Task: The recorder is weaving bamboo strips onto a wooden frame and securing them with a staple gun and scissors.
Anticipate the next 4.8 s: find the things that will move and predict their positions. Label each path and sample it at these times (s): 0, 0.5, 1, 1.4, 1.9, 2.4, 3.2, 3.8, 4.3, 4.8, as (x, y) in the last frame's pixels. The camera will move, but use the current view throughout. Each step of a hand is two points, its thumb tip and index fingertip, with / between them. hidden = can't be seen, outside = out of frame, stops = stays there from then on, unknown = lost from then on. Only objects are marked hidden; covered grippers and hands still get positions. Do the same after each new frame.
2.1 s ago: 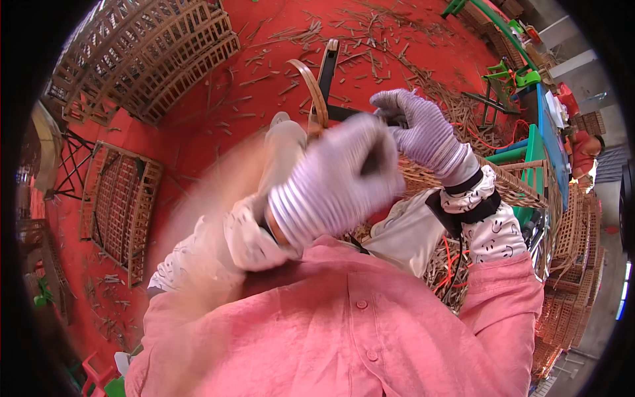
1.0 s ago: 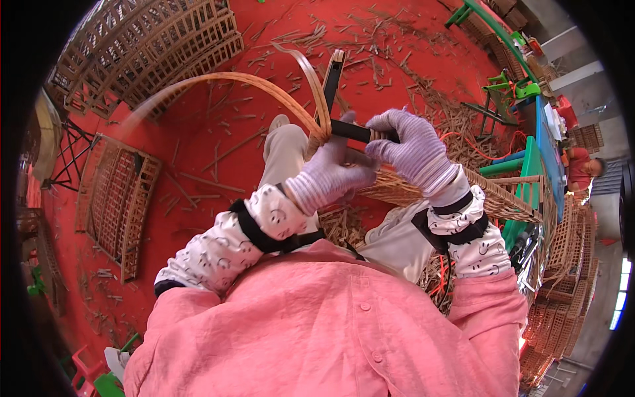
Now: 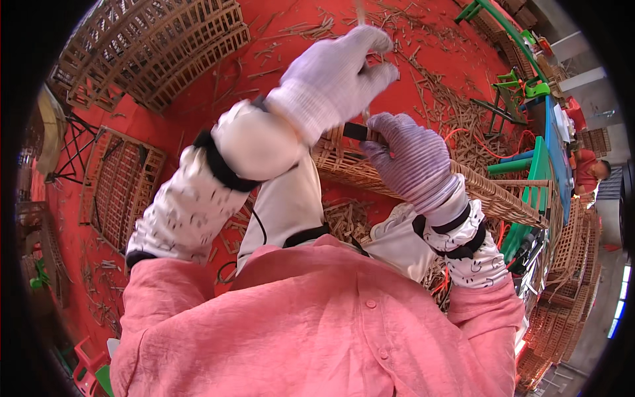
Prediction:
woven wicker frame panel: (382, 179) (401, 191) (378, 184) (376, 183) (427, 186) (449, 194) (421, 192) (386, 185) (392, 190) (370, 189)
long bamboo strip: (361, 20) (208, 92) (290, 49) (363, 116) (351, 128) (332, 122) (394, 143) hidden hidden hidden
gray pneumatic staple gun with red cap: hidden hidden hidden hidden (531, 299) (501, 301) (558, 275) (499, 232) (503, 233) (485, 219)
left hand: (387, 80)/(377, 59) (385, 164)/(380, 152) (363, 119)/(357, 144) (355, 140)/(355, 122) (360, 143)/(351, 145) (343, 137)/(332, 140) (385, 160)/(373, 153) (384, 159)/(365, 153) (388, 170)/(370, 165) (391, 158)/(371, 155)
right hand: (365, 143)/(377, 131) (369, 144)/(373, 128) (354, 149)/(375, 139) (341, 161)/(370, 143) (452, 193)/(474, 175) (503, 289)/(509, 295) (557, 284)/(556, 277) (469, 294)/(477, 283) (470, 296)/(475, 278) (470, 279)/(471, 259)

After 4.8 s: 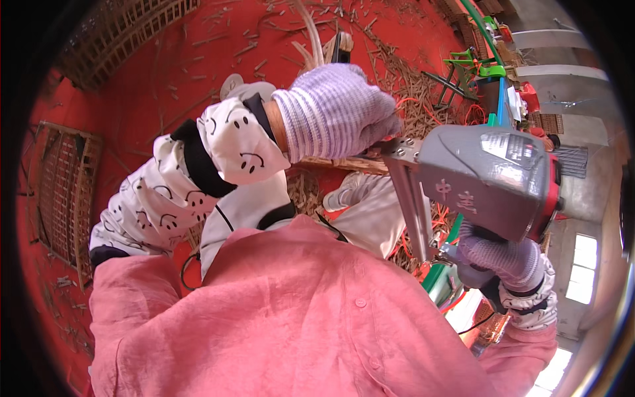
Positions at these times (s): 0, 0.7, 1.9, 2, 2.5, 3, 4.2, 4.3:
woven wicker frame panel: (362, 164) (446, 172) (436, 168) (443, 172) (452, 171) (441, 169) stops
gray pneumatic staple gun with red cap: (471, 194) (467, 287) (464, 273) (464, 273) (464, 273) (464, 269) (470, 268) (470, 268)
left hand: (386, 131)/(363, 126) (342, 162)/(358, 126) (347, 135)/(353, 110) (345, 133)/(351, 109) (349, 133)/(367, 118) (345, 131)/(352, 110) (351, 126)/(354, 103) (350, 127)/(353, 104)
right hand: (464, 250)/(463, 231) (463, 277)/(465, 274) (431, 321)/(433, 327) (424, 319)/(430, 326) (423, 304)/(434, 309) (428, 296)/(437, 299) (429, 315)/(429, 317) (432, 316)/(433, 318)

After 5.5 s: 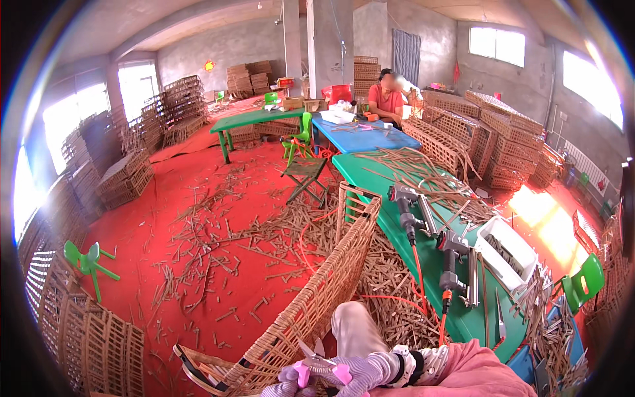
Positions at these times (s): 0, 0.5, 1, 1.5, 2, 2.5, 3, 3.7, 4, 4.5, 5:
woven wicker frame panel: (313, 298) (319, 314) (319, 314) (319, 314) (319, 314) (319, 314) (319, 314) (314, 311) (305, 313) (301, 317) (309, 326)
long bamboo strip: hidden (157, 374) (157, 374) (157, 374) (244, 346) (225, 351) (209, 336) (173, 296) stops
pink-handled scissors: (319, 367) (316, 345) (282, 350) (250, 361) (244, 363) (242, 362) (455, 273) (484, 292) (493, 298) stops
left hand: (308, 392)/(300, 369) outside outside/(192, 388) (233, 394)/(207, 366) (219, 374)/(218, 373) (217, 376)/(212, 370) outside (227, 388)/(202, 383) (232, 385)/(210, 373) (235, 382)/(214, 376) (221, 384)/(197, 375)
right hand: outside/(304, 391) (322, 372)/(299, 341) (302, 351)/(285, 331) (281, 355)/(253, 332) (274, 356)/(250, 339) (272, 357)/(256, 338) (451, 287)/(466, 272) (463, 275)/(474, 258) (342, 291)/(341, 263) (303, 308)/(305, 287) (303, 327)/(310, 304)

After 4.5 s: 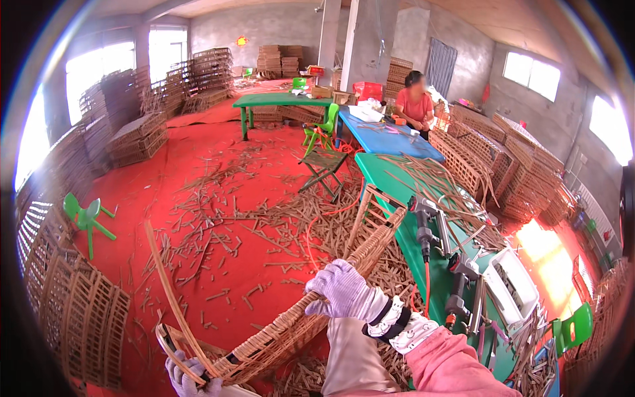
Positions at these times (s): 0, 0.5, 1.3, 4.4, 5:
woven wicker frame panel: (303, 320) (309, 330) (311, 327) (303, 323) (283, 324)
left hand: (220, 378)/(198, 367) (204, 376)/(179, 362) (194, 361)/(174, 348) unknown
right hand: (306, 310)/(311, 288) (303, 331)/(315, 307) (304, 329)/(323, 311) (303, 310)/(310, 290) (312, 294)/(315, 276)

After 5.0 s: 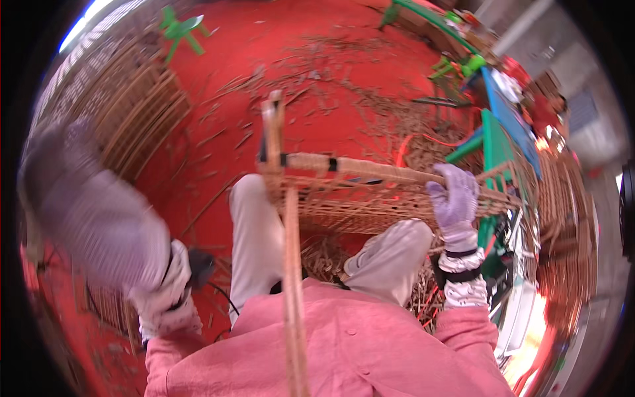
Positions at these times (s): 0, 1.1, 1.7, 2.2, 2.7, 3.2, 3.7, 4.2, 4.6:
woven wicker frame panel: (377, 194) (422, 200) (412, 199) (421, 196) (411, 205) (417, 212) (420, 201) (417, 199) (347, 202)
long bamboo strip: (294, 288) (380, 123) (404, 108) (276, 107) (276, 107) (393, 128) (396, 151) (421, 299) (421, 299)
curved bamboo strip: hidden (215, 104) (239, 144) (228, 144) (248, 206) (260, 195) (261, 165) (225, 164) (333, 148)
left hand: (111, 134)/(110, 111) (215, 176)/(233, 178) (270, 168)/(264, 145) (292, 207)/(268, 190) (304, 232)/(278, 213) (319, 240)/(311, 213) (319, 206)/(312, 193) (306, 216)/(306, 196) (306, 185)/(311, 142)
right hand: (426, 183)/(438, 169) (298, 184)/(288, 181) (345, 149)/(350, 156) (362, 179)/(376, 186) (398, 235)/(408, 234) (299, 218)/(303, 179) (286, 205)/(299, 162) (269, 213)/(273, 202) (346, 113)/(331, 121)

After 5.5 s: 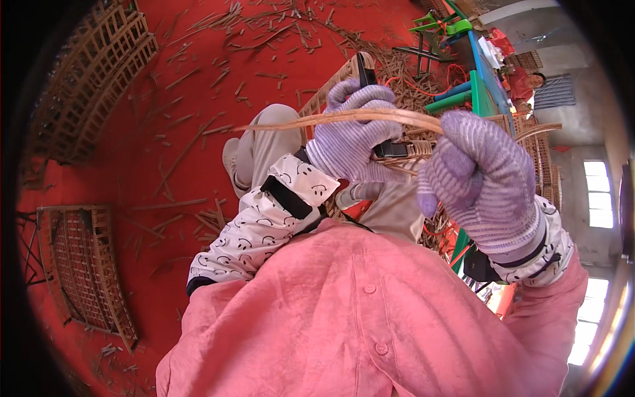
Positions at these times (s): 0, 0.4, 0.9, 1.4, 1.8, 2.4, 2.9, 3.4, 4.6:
woven wicker frame panel: (412, 149) (411, 163) (449, 151) (464, 159) (420, 142) (447, 141) (439, 150) (408, 159) (433, 143)
curved bamboo strip: (367, 114) (381, 30) (365, 105) (358, 43) (278, 26) (351, 55) (378, 78) (392, 68) (368, 56)
gray pneumatic staple gun with red cap: (493, 229) (493, 229) (493, 229) (493, 229) (498, 223) (487, 227) (524, 180) (498, 168) (512, 178)
left hand: (398, 167)/(398, 134) (404, 183)/(395, 158) (392, 150)/(394, 138) (371, 108)/(377, 104) (293, 90)/(302, 87) (378, 110)/(382, 102) (391, 117)/(397, 112) (402, 119)/(407, 111) (383, 93)/(388, 87)
right hand: (453, 109)/(464, 159) (458, 64)/(449, 120) (395, 159)/(391, 153) (433, 169)/(430, 150) (489, 215)/(493, 216) (481, 221)/(478, 221) (528, 202)/(523, 192) (487, 227)/(491, 216) (512, 198)/(507, 196)

